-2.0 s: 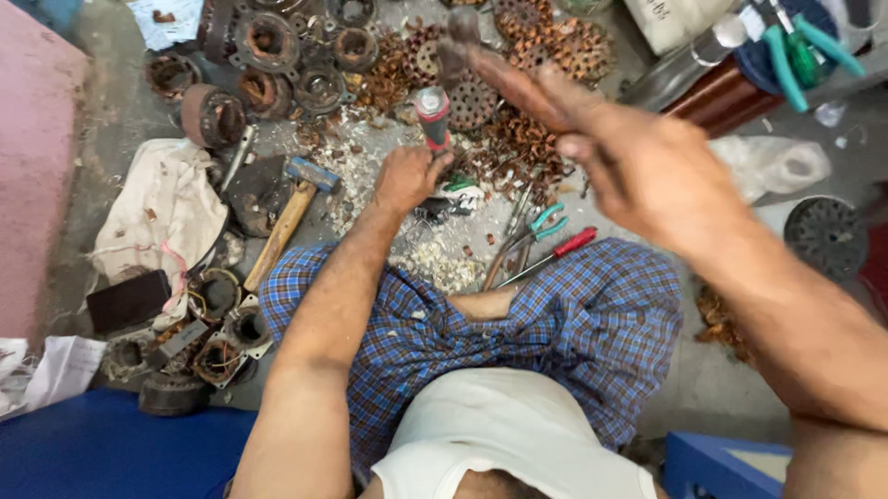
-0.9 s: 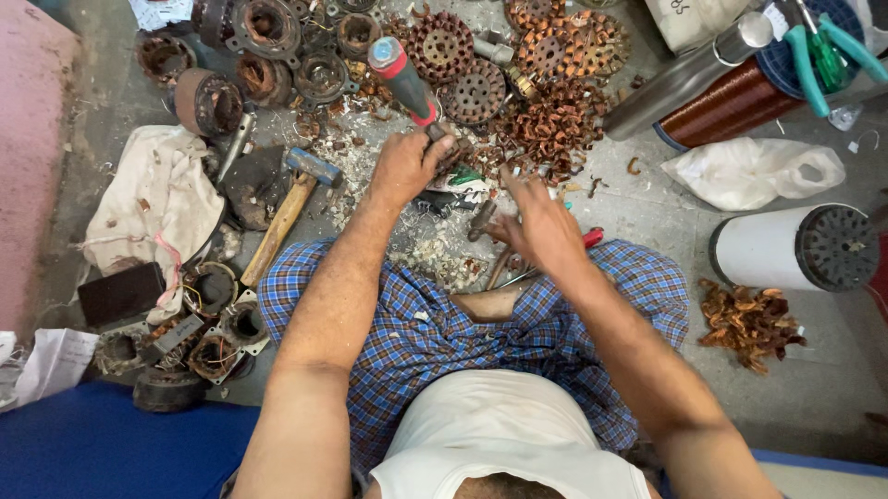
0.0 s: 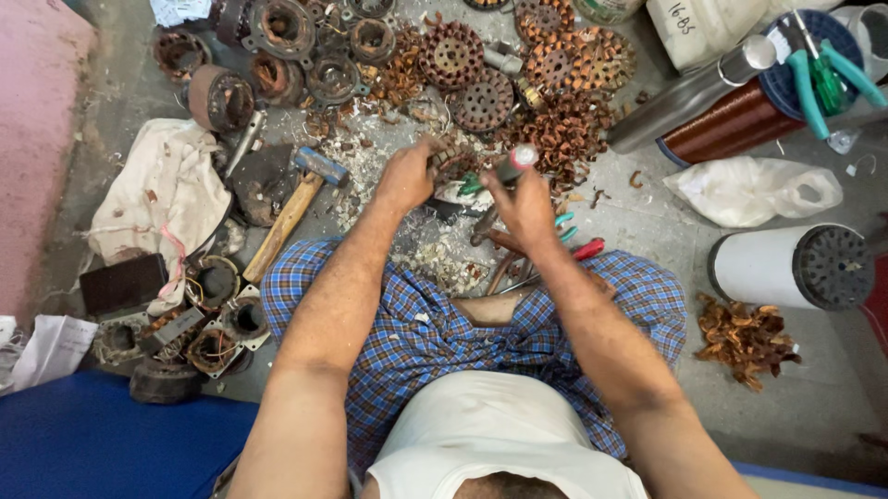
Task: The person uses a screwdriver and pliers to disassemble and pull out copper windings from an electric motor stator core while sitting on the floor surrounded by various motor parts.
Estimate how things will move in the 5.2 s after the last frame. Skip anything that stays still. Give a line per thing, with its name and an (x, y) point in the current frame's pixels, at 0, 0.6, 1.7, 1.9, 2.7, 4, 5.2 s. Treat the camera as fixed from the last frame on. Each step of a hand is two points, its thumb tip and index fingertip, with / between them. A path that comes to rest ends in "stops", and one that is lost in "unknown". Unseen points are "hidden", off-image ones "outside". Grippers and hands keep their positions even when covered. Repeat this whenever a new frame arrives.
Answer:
small hammer with reddish-brown handle: (513, 243) (513, 243) (527, 251) (534, 242) (581, 132) (526, 259) (526, 259)
large screwdriver with red and grey handle: (499, 173) (496, 128) (450, 128) (452, 124) (460, 130) (464, 152) (499, 125)
round stator core with copper windings: (451, 159) (455, 162) (462, 171) (465, 166) (463, 172) hidden (460, 161)
left hand: (429, 175)/(440, 153) (433, 180)/(458, 149) (466, 162)/(454, 162) (465, 160)/(449, 159) (468, 159)/(448, 150) (460, 168)/(467, 165) (451, 182)/(451, 146)
right hand: (482, 176)/(495, 169) (473, 141)/(489, 121) (532, 258)/(540, 248) (541, 249)/(538, 240) (577, 149)/(563, 66) (443, 172)/(462, 109) (481, 120)/(523, 76)

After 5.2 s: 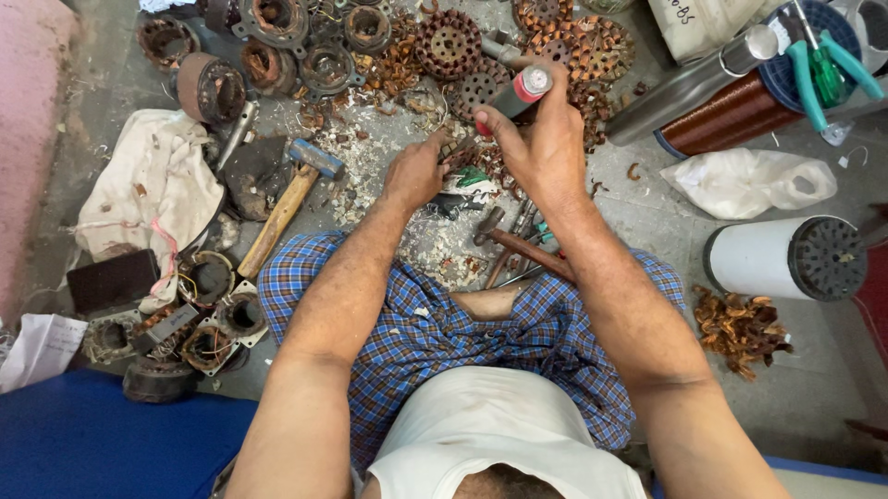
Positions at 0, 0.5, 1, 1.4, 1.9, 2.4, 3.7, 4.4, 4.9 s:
small hammer with reddish-brown handle: (524, 248) (524, 248) (524, 248) (524, 248) (547, 220) (614, 104) (552, 230) (526, 251) (526, 251)
large screwdriver with red and grey handle: (497, 114) (491, 110) (487, 113) (454, 110) (453, 112) (447, 106) (445, 116) (434, 128) (524, 108)
left hand: (446, 173)/(446, 137) (445, 171)/(452, 145) (454, 175)/(456, 141) (462, 147)/(454, 136) (466, 148)/(448, 141) (461, 143)/(451, 142) (460, 146)/(436, 147) (455, 172)/(447, 153) (441, 174)/(453, 142)
right hand: (479, 109)/(521, 64) (469, 110)/(516, 63) (462, 115)/(506, 65) (478, 174)/(494, 120) (551, 232)/(545, 213) (639, 156)/(656, 61) (561, 251)/(532, 213) (435, 150)/(456, 100) (526, 106)/(557, 90)

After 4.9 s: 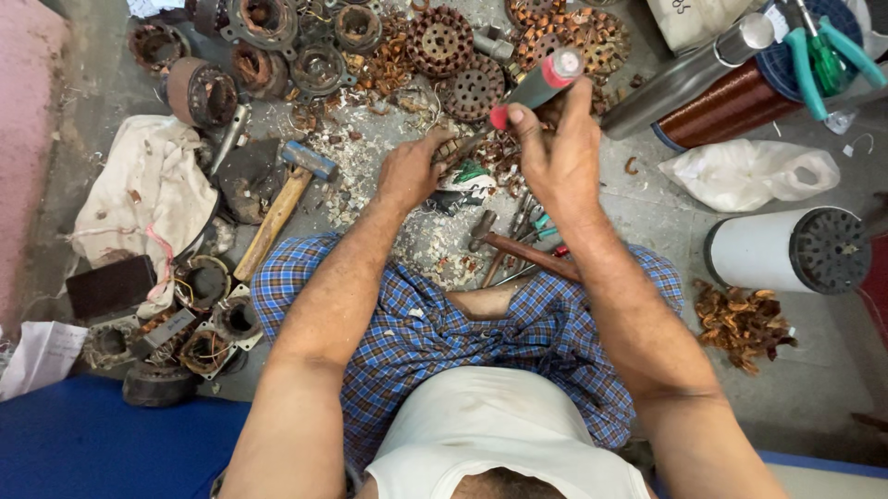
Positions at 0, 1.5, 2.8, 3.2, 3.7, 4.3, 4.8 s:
small hammer with reddish-brown handle: (522, 251) (526, 249) (816, 145) (705, 79) (532, 251) (524, 253) (524, 253)
large screwdriver with red and grey handle: (516, 104) (443, 105) (448, 119) (444, 117) (436, 121) (527, 117) (504, 157)
left hand: (439, 172)/(450, 140) (457, 144)/(446, 144) (458, 151)/(442, 145) (456, 152)/(436, 149) (456, 157)/(436, 152) (448, 169)/(450, 140) (449, 175)/(460, 146)
right hand: (518, 102)/(550, 84) (534, 270)/(541, 245) (648, 136)/(657, 49) (680, 162)/(731, 104) (522, 257)/(528, 228) (514, 115)/(544, 88) (495, 154)/(522, 136)

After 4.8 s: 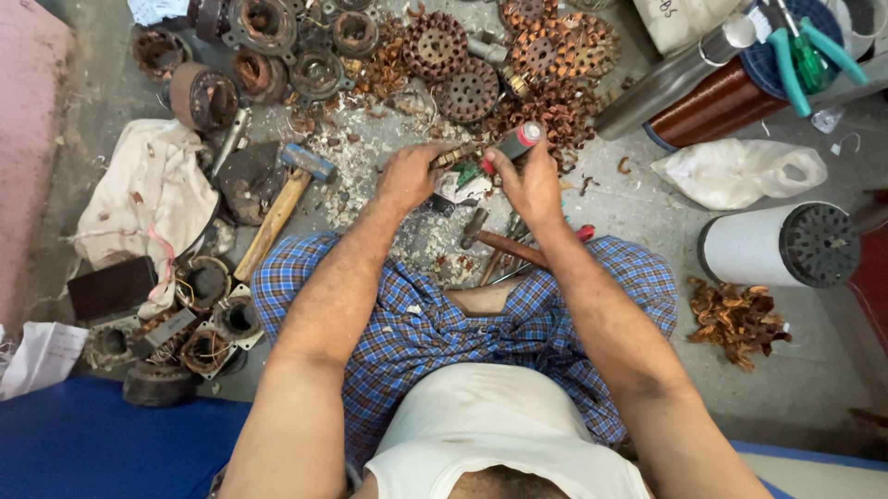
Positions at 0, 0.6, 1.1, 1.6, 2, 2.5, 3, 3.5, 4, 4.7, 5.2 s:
small hammer with reddish-brown handle: (515, 248) (515, 248) (515, 248) (515, 248) (519, 245) (552, 94) (583, 81) (626, 70) (492, 57) (573, 95) (550, 89)
large screwdriver with red and grey handle: (499, 155) (496, 118) (492, 120) (439, 103) (433, 101) (451, 115) (448, 119) (454, 115) (465, 125) (505, 99) (497, 119)
left hand: (445, 173)/(456, 144) (444, 171)/(448, 144) (445, 176)/(451, 143) (456, 146)/(457, 142) (457, 137)/(452, 135) (468, 143)/(442, 151) (463, 147)/(447, 147) (461, 147)/(447, 135) (457, 171)/(451, 153) stops
right hand: (491, 152)/(517, 134) (483, 119)/(512, 90) (475, 121)/(504, 93) (474, 174)/(486, 122) (542, 252)/(532, 241) (584, 167)/(598, 94) (597, 155)/(605, 71) (627, 150)/(656, 66) (447, 135)/(460, 88) (519, 82)/(534, 55) (500, 105)/(522, 77)

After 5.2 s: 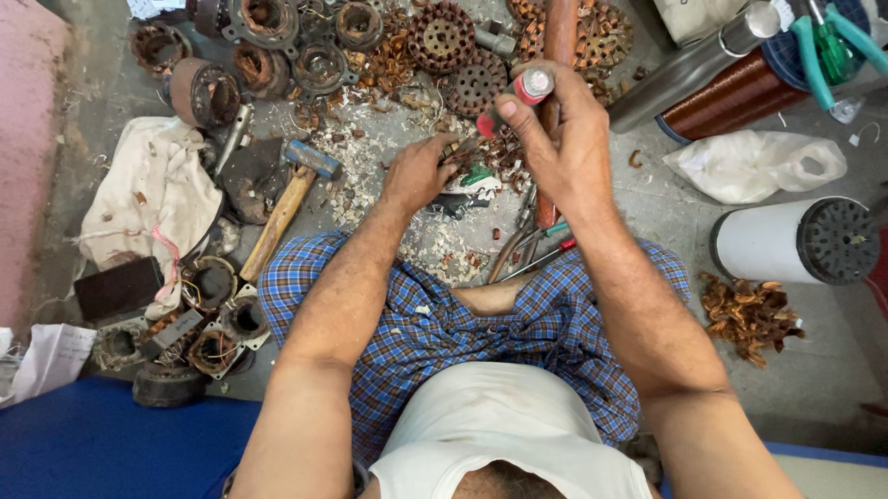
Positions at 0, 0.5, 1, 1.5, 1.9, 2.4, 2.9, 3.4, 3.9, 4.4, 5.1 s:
small hammer with reddish-brown handle: (554, 83) (543, 78) (572, 60) (571, 87) (581, 116) (600, 105) (563, 133) (529, 244) stops
large screwdriver with red and grey handle: (499, 115) (490, 115) (451, 98) (452, 110) (461, 116) (448, 109) (449, 111) (435, 93) (486, 99) (497, 149) (497, 110)
left hand: (457, 173)/(458, 140) (476, 166)/(465, 137) (461, 142)/(455, 134) (465, 145)/(460, 142) (467, 149)/(452, 137) (465, 144)/(452, 140) (461, 146)/(442, 139) (463, 139)/(454, 137) (456, 167)/(452, 134) (447, 167)/(452, 128) (447, 169)/(460, 134)
right hand: (502, 100)/(525, 71) (490, 103)/(512, 70) (541, 92)/(599, 2) (580, 151)/(606, 63) (586, 168)/(593, 83) (606, 168)/(611, 64) (586, 201)/(583, 134) (523, 248)/(526, 209) (481, 116)/(515, 75) (490, 163)/(517, 131) (501, 122)/(523, 75)

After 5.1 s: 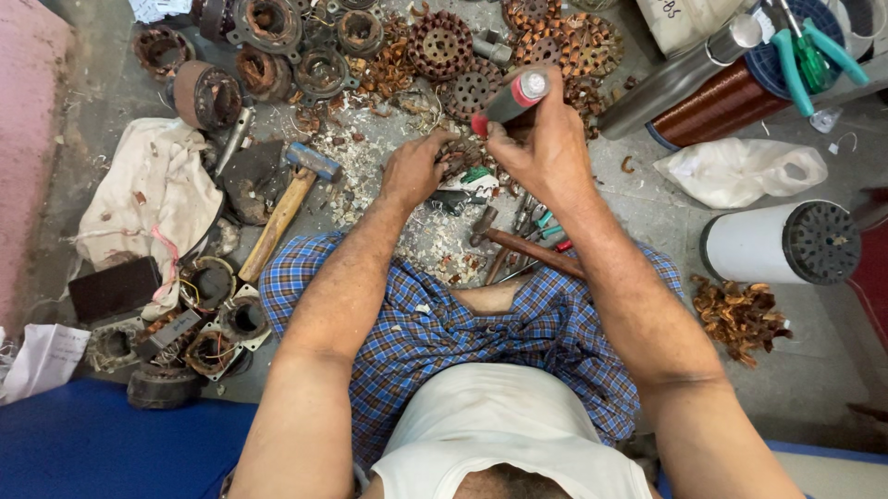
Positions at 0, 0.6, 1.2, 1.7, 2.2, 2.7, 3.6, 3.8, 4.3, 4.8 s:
small hammer with reddish-brown handle: (524, 247) (524, 247) (524, 247) (553, 198) (797, 82) outside (562, 212) (558, 210) (556, 209) (709, 78)
large screwdriver with red and grey handle: (494, 114) (483, 110) (449, 99) (459, 112) (458, 115) (457, 125) (365, 79) (385, 93) (411, 108) (425, 116)
round stator core with copper windings: (455, 157) (457, 154) (462, 155) (465, 159) (467, 157) (464, 164) (437, 145) (441, 149) (443, 148) (448, 147)
left hand: (443, 172)/(456, 138) (465, 166)/(458, 136) (465, 141)/(462, 137) (468, 148)/(456, 138) (470, 148)/(455, 142) (467, 154)/(443, 151) (427, 121)/(427, 117) (436, 130)/(438, 128) (444, 140)/(441, 135) (445, 145)/(438, 139)
right hand: (497, 125)/(520, 80) (484, 119)/(510, 75) (540, 225)/(537, 202) (568, 220)/(556, 198) (721, 124)/(743, 47) (672, 174)/(679, 87) (572, 245)/(561, 209) (569, 239)/(558, 203) (565, 235)/(557, 203) (653, 152)/(674, 80)

